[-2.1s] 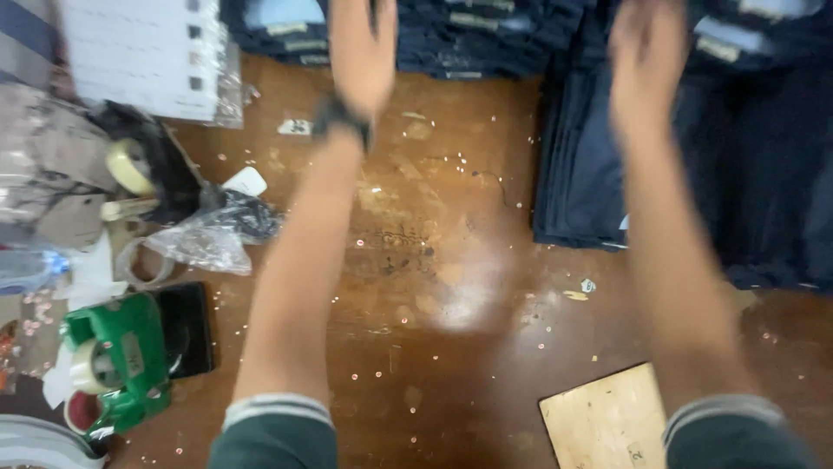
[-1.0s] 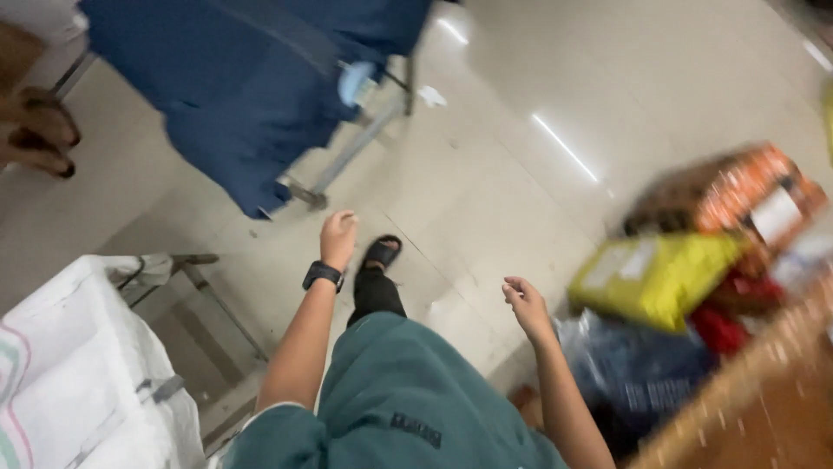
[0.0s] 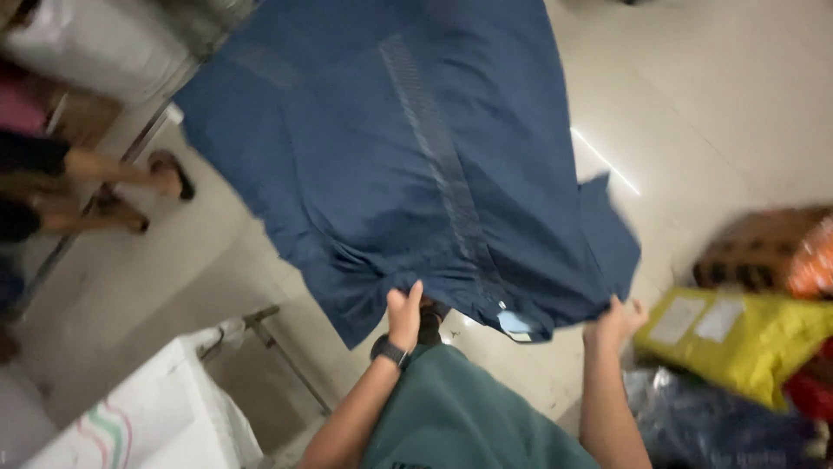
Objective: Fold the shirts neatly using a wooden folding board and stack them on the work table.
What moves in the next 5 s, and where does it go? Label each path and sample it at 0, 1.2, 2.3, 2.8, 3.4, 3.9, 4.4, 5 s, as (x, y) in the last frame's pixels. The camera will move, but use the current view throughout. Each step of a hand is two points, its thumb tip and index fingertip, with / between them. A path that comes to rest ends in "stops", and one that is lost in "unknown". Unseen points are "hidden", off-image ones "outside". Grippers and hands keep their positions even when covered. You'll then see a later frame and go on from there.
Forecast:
wooden folding board: (662, 303) (662, 303) (662, 303) (676, 387) (665, 200) (534, 113) (506, 72) (506, 72)
navy shirt with patterned placket: (423, 169) (666, 360) (649, 188) (627, 206) (574, 151) (627, 174) (608, 214) (617, 218)
left hand: (414, 281)/(414, 283) (522, 251)/(513, 254) (595, 135)/(611, 116) (595, 292)/(612, 285) (478, 141)/(483, 123) (476, 83)/(485, 65) (434, 178)/(435, 164) (526, 89)/(518, 87)
right hand: (609, 285)/(626, 288) outside (652, 282)/(674, 278) (676, 380)/(675, 393) (758, 235)/(764, 234) (575, 118)/(589, 111) (582, 368)/(558, 364) (686, 369)/(682, 367)

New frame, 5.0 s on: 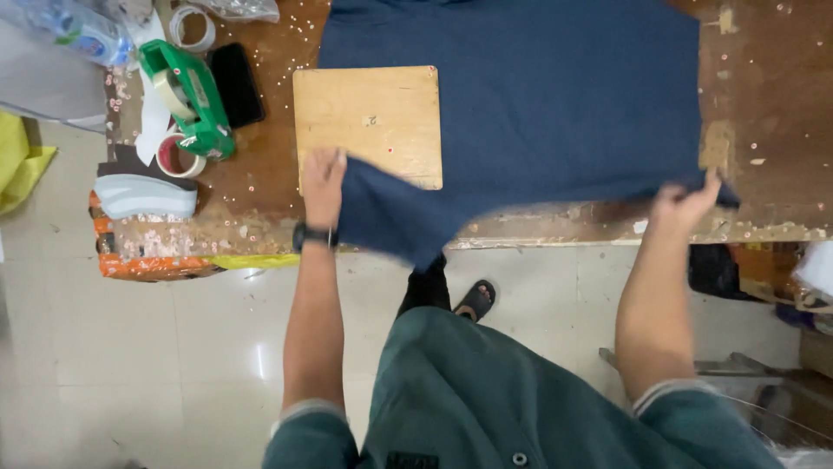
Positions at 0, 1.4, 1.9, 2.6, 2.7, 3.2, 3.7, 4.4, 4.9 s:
navy shirt with patterned placket: (521, 117) (519, 49) (521, 70) (504, 126) (504, 128) (508, 119) (509, 118) (480, 142) (461, 138)
left hand: (342, 160)/(335, 168) (432, 100)/(428, 85) outside (369, 89)/(350, 72) (408, 83)/(396, 61) (494, 108)/(487, 87) (614, 139)/(609, 113) (680, 192)/(689, 144) (557, 174)/(558, 184)
right hand: (710, 174)/(704, 168) (804, 59)/(800, 58) outside (605, 129)/(623, 107) (578, 117)/(593, 91) (627, 122)/(637, 120) (809, 111)/(810, 113) (686, 77)/(693, 59) (576, 86)/(564, 65)

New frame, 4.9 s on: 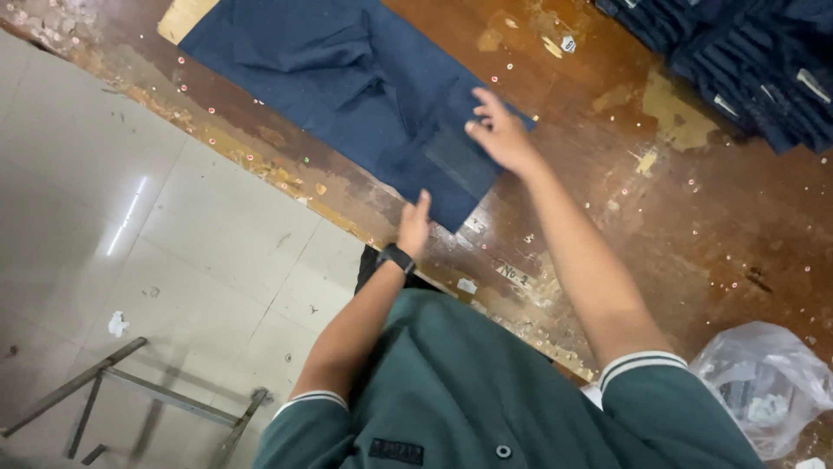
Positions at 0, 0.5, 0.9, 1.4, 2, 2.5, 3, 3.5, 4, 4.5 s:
wooden folding board: (184, 17) (184, 17) (184, 17) outside (329, 116) (356, 132) (507, 225) (520, 90) stops
navy shirt with patterned placket: (364, 98) (358, 94) (326, 41) (287, 23) (277, 24) (288, 47) (290, 36) (288, 40) (392, 162) outside
left hand: (425, 193)/(425, 204) (439, 236)/(430, 194) (311, 97)/(324, 89) (175, 33)/(177, 45) (231, 129)/(228, 111) (253, 77)/(253, 55) (260, 99)/(259, 80) (252, 86)/(234, 87) (350, 155)/(357, 119) (828, 87)/outside
right hand: (473, 122)/(478, 94) (484, 180)/(468, 162) (322, 16)/(330, 12) outside outside (346, 137)/(346, 142) (541, 258)/(551, 264) (337, 23)/(370, 20) (422, 186)/(427, 181) outside

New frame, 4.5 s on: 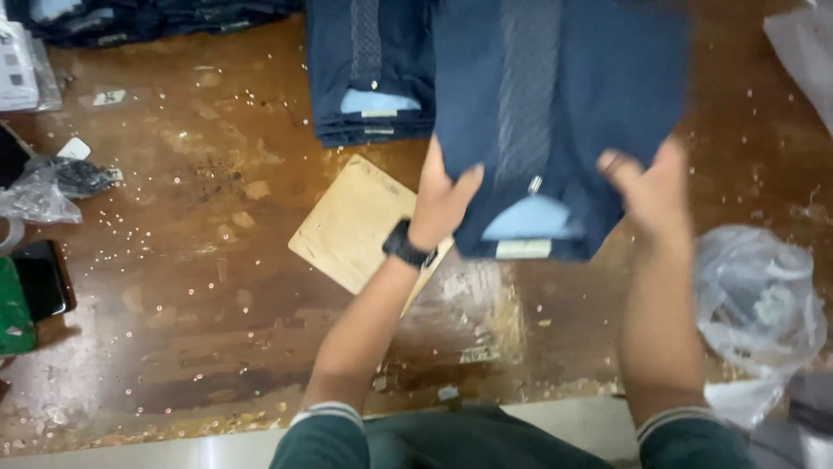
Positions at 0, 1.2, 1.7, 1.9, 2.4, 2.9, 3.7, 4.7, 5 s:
navy shirt with patterned placket: (553, 124) (339, 42) (333, 53) (520, 43) (520, 43) (520, 43) (520, 43) (520, 43) hidden
navy shirt with patterned placket: hidden hidden hidden hidden outside outside outside (429, 408) (486, 361)
left hand: (475, 168)/(453, 123) (233, 26)/(165, 26) (285, 135)/(237, 127) (417, 236)/(397, 212) (312, 464)/(288, 460) outside outside outside (275, 442)/(276, 431)
right hand: (589, 152)/(617, 128) outside (351, 61)/(343, 15) (464, 224)/(464, 210) (332, 451)/(313, 448) outside outside (545, 446)/(543, 433) (537, 281)/(535, 286)

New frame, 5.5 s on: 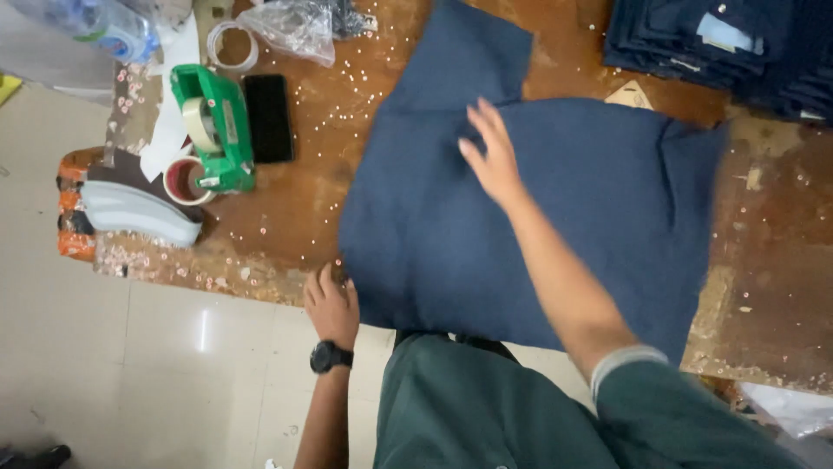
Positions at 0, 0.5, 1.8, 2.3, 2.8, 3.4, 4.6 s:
wooden folding board: (630, 95) (630, 95) (770, 193) (779, 225) (379, 217) stops
navy shirt with patterned placket: (534, 215) (520, 212) (532, 213) (518, 217) (548, 219) (548, 219) (549, 195)
left hand: (352, 281)/(331, 265) (426, 173)/(410, 149) (596, 196)/(585, 170) (483, 237)/(485, 218) (323, 250)/(306, 236) (346, 335)/(337, 318) (475, 255)/(479, 229)
right hand: (468, 140)/(474, 108) (598, 230)/(624, 210) (815, 222)/(810, 226) (781, 233)/(787, 231) (438, 173)/(440, 161) (619, 382)/(604, 377) (602, 282)/(622, 266)

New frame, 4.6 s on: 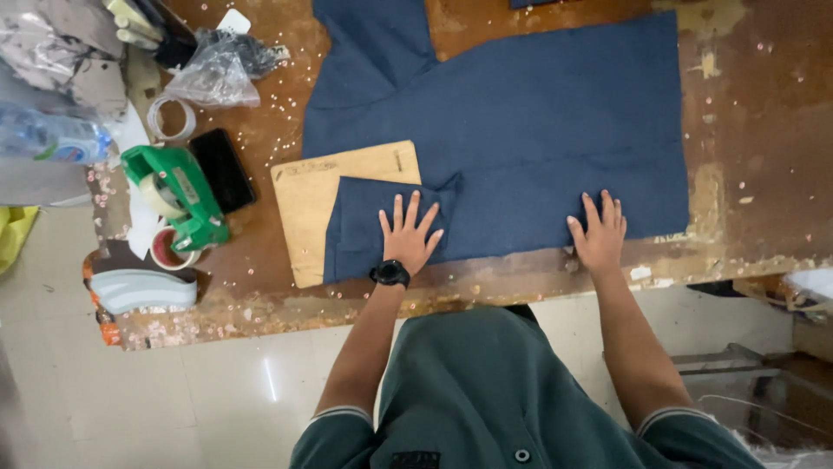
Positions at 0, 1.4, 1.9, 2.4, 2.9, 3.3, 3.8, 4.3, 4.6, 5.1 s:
wooden folding board: (316, 202) (316, 202) (316, 202) (316, 202) (316, 202) (316, 202) (316, 202) (316, 202) (294, 229) (451, 264)
navy shirt with patterned placket: (501, 150) (496, 195) (499, 189) (477, 190) (464, 201) (445, 206) (439, 201) (391, 204) stops
left hand: (438, 229)/(434, 203) (376, 193)/(360, 184) (472, 191)/(456, 170) (644, 199)/(652, 172) (674, 229)/(678, 195) (522, 235)/(508, 234) (578, 251)/(535, 233) (349, 268)/(352, 261) (348, 271)/(348, 279) (411, 303)/(408, 294)
right hand: (574, 217)/(588, 196) (634, 194)/(642, 172) (634, 165)/(648, 140) (651, 144)/(647, 118) (654, 126)/(649, 108) (551, 173)/(534, 159) (563, 190)/(551, 190) (317, 228)/(306, 222) (347, 179)/(350, 152) (440, 170)/(425, 178)

